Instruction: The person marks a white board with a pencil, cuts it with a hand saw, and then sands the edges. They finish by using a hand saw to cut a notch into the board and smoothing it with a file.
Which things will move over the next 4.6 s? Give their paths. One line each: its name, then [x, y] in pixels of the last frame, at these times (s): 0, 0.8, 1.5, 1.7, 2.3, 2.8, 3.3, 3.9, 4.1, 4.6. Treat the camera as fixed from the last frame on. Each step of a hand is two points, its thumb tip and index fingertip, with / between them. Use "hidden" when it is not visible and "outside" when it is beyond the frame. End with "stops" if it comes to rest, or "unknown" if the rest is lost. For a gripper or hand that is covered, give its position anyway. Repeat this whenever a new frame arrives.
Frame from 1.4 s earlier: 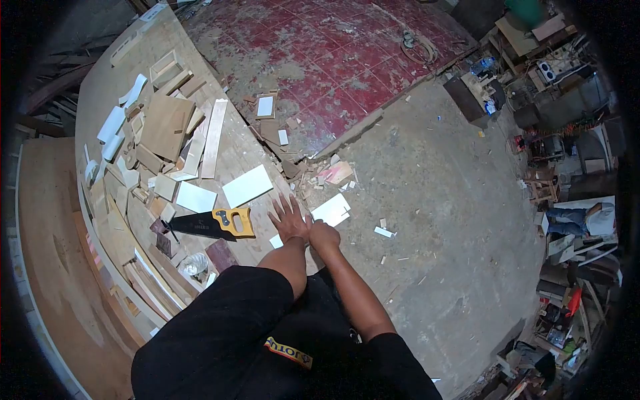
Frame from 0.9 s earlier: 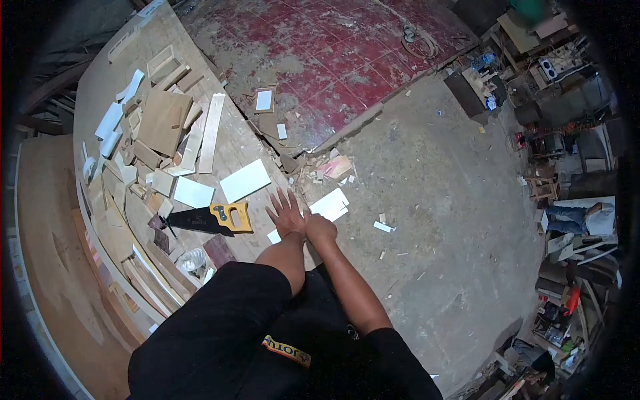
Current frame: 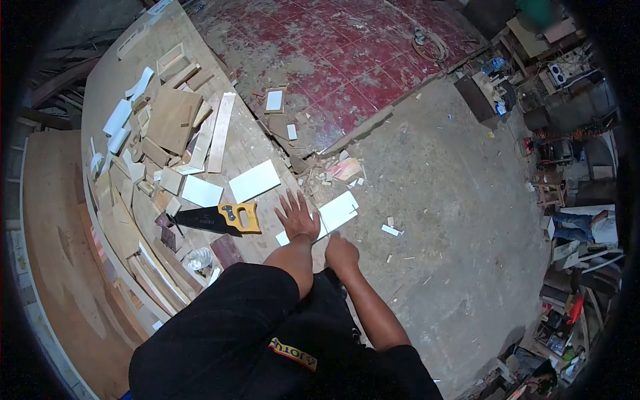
thin pencil-like marking tool: [328, 233] [321, 219] [324, 226] [321, 222] [324, 227] [323, 225] [323, 221] [318, 216] [322, 224] [323, 223]
right hand: [333, 244]/[336, 241] [324, 230]/[328, 229] [328, 238]/[332, 239] [327, 231]/[330, 233] [329, 237]/[332, 238] [327, 234]/[331, 237] [328, 233]/[329, 235] [314, 219]/[322, 225] [321, 231]/[329, 238] [325, 238]/[331, 238]

